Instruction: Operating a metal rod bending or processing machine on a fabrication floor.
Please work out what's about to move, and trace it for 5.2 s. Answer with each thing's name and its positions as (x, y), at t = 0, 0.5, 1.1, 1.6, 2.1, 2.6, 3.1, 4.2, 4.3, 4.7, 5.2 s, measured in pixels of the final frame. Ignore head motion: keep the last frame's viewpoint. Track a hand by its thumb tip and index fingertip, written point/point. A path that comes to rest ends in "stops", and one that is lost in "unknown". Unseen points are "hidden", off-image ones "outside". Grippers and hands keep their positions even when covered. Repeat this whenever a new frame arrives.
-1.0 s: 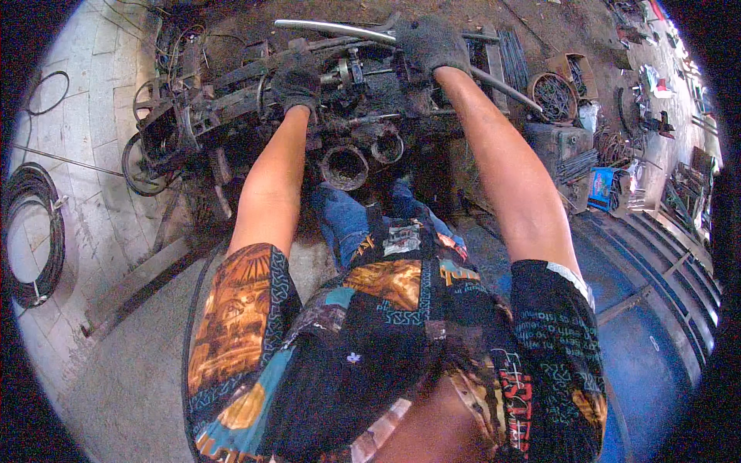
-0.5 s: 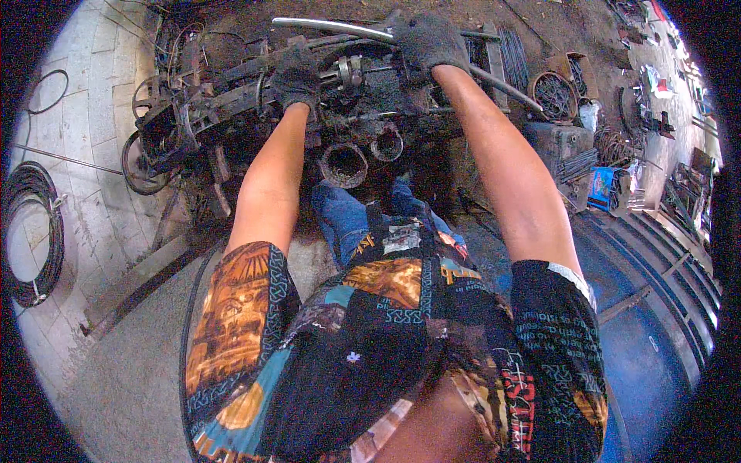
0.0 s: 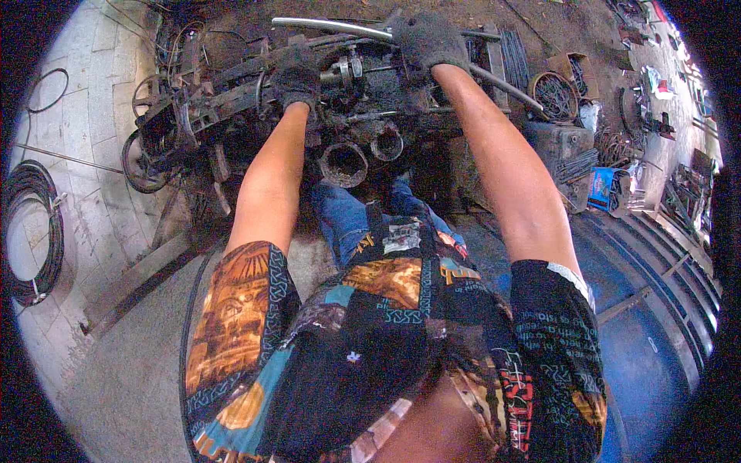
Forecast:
left hand: (306, 57)/(304, 47) (305, 61)/(303, 51) (308, 56)/(304, 41) (309, 59)/(307, 48) (310, 58)/(306, 42) (307, 57)/(305, 41) (306, 58)/(304, 45) (306, 59)/(302, 52) (305, 58)/(301, 50) (306, 59)/(302, 45) (267, 79)/(254, 73)
right hand: (399, 27)/(411, 28) (408, 11)/(415, 28) (401, 12)/(416, 29) (404, 8)/(415, 32) (402, 13)/(413, 31) (400, 12)/(413, 32) (393, 19)/(405, 27) (394, 20)/(406, 27) (393, 18)/(406, 28) (393, 19)/(407, 31) (393, 27)/(399, 31)

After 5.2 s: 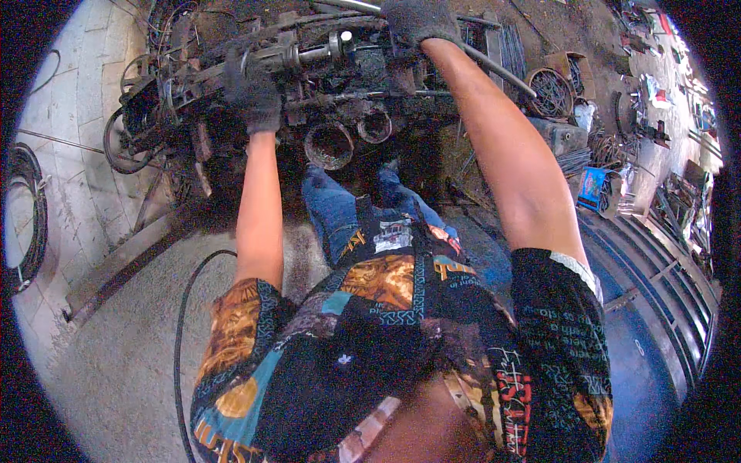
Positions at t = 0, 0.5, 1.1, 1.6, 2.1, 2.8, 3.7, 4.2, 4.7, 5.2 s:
long steel bar: (411, 22) (410, 26) (414, 27) (419, 27) (428, 26) (449, 30) (464, 37) stops
short thin metal rod: hidden hidden hidden hidden hidden hidden (493, 116) (473, 102) (478, 135) (444, 170)
left hand: (253, 59)/(239, 53) (268, 153)/(245, 158) (291, 171)/(267, 168) (295, 174)/(272, 174) (308, 162)/(305, 159) (295, 192)/(291, 187) (304, 200)/(299, 196) (283, 218)/(281, 214) (246, 173)/(243, 172) (161, 151)/(149, 145)
right hand: (393, 9)/(399, 14) (388, 11)/(393, 14) (395, 13)/(401, 15) outside/(413, 12) (408, 3)/(423, 15) (430, 22)/(437, 21) (483, 122)/(486, 119) (466, 120)/(468, 117) (464, 164)/(463, 161) (423, 195)/(421, 195)

